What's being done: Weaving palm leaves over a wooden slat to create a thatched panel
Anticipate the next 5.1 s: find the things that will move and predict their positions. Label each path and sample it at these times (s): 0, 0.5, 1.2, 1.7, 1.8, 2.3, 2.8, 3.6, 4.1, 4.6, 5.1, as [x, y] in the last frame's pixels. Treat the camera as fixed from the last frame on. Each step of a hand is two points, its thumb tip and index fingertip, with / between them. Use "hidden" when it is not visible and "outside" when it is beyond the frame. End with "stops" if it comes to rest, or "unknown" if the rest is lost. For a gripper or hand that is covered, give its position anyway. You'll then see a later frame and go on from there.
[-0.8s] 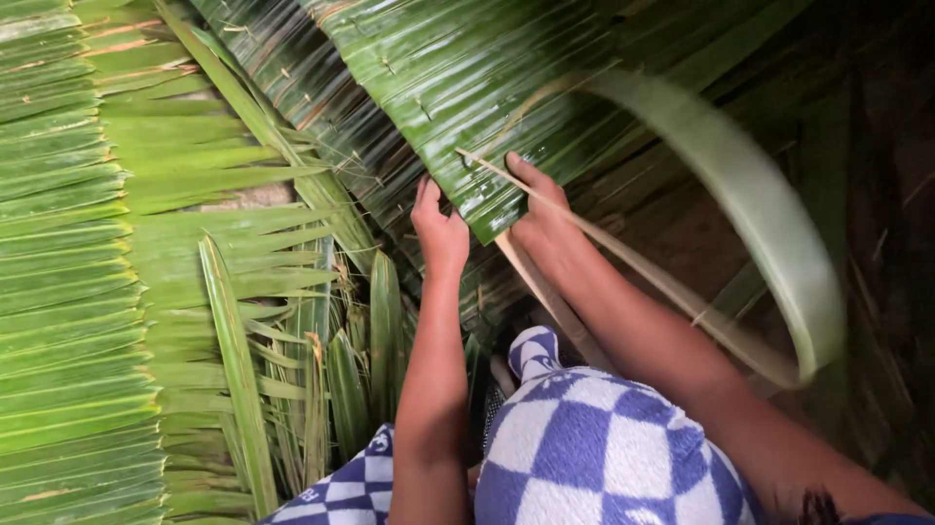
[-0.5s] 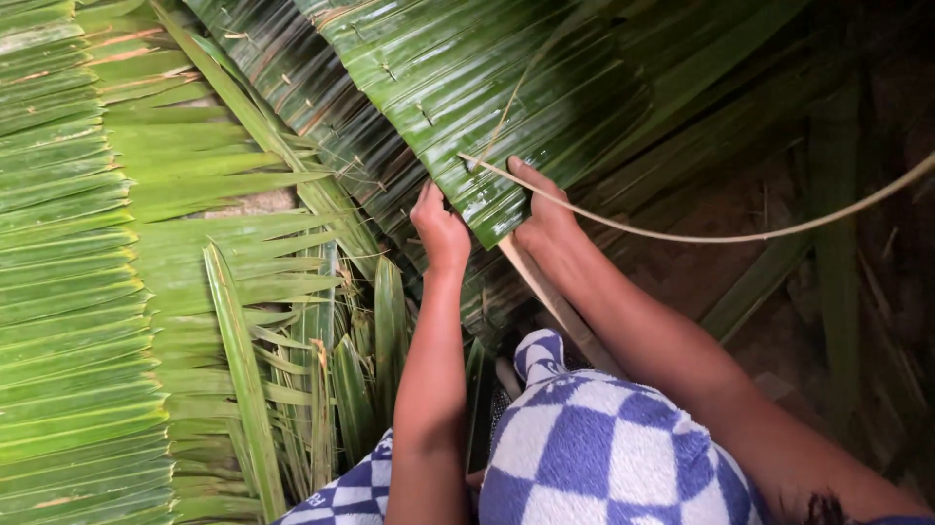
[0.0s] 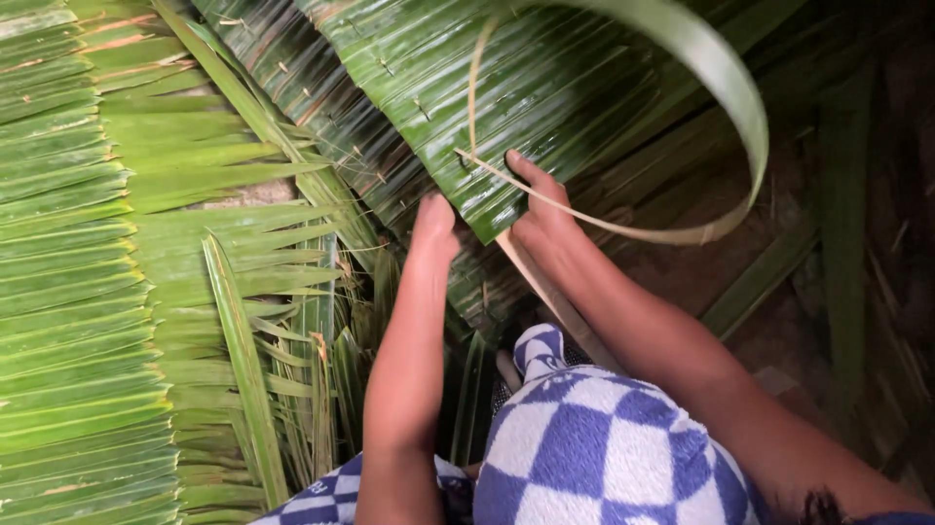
long thin palm stitching strip: [754, 131] [753, 161] [724, 256] [762, 167] [802, 215] [681, 166] [592, 107] [520, 22] outside [468, 43] [441, 48]
dark green thatch panel on wooden slat: [489, 95] [477, 105] [475, 102] [473, 100] [474, 99] [464, 93] [438, 48] [461, 68] [443, 51] [451, 62] [460, 61]
left hand: [449, 194]/[463, 187] [450, 195]/[465, 189] [461, 202]/[477, 197] [458, 204]/[476, 198] [457, 208]/[474, 202] [456, 214]/[474, 207] [477, 203]/[472, 209] unknown
right hand: [505, 146]/[510, 159] [506, 153]/[513, 163] [506, 154]/[514, 164] [503, 152]/[512, 163] [504, 148]/[513, 160] [506, 161]/[505, 173] [510, 168]/[506, 172] [503, 168]/[511, 179] [500, 159]/[510, 171] [498, 152]/[511, 168] [497, 150]/[513, 162]

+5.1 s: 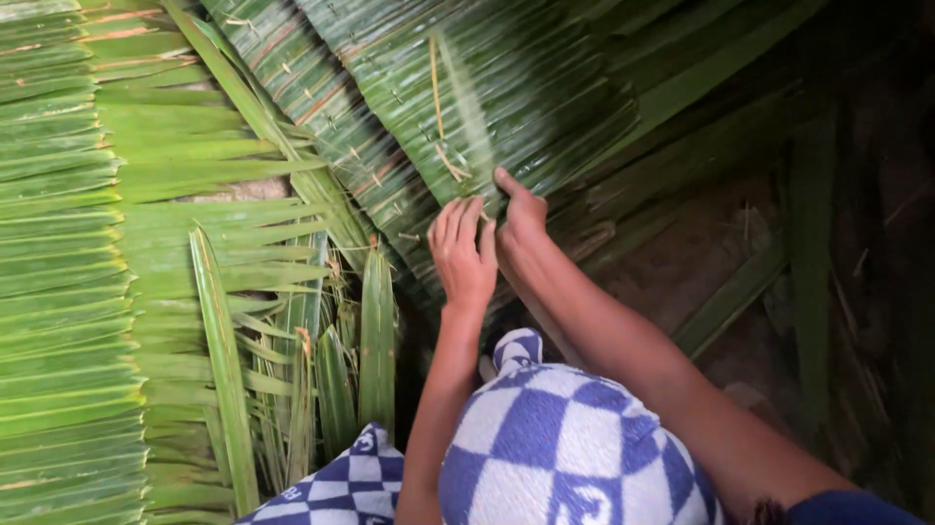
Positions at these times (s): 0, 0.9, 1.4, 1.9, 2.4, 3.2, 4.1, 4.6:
long thin palm stitching strip: [453, 73] [406, 68] [433, 70] [538, 65] [437, 77] [430, 74] [343, 47] [327, 34]
dark green thatch panel on wooden slat: [467, 88] [488, 85] [482, 92] [486, 95] [481, 93] [469, 95] [449, 33] [432, 35]
left hand: [486, 214]/[472, 207] [467, 165]/[421, 161] [489, 210]/[485, 214] [472, 218]/[438, 204] [471, 207]/[459, 199] [472, 201]/[495, 211] [449, 126]/[459, 135] [465, 127]/[466, 133]
right hand: [499, 170]/[512, 182] [501, 166]/[516, 181] [499, 166]/[513, 180] [504, 175]/[503, 188] [495, 187]/[488, 205] [480, 204]/[492, 229] [470, 139]/[456, 151] [448, 148]/[453, 180]

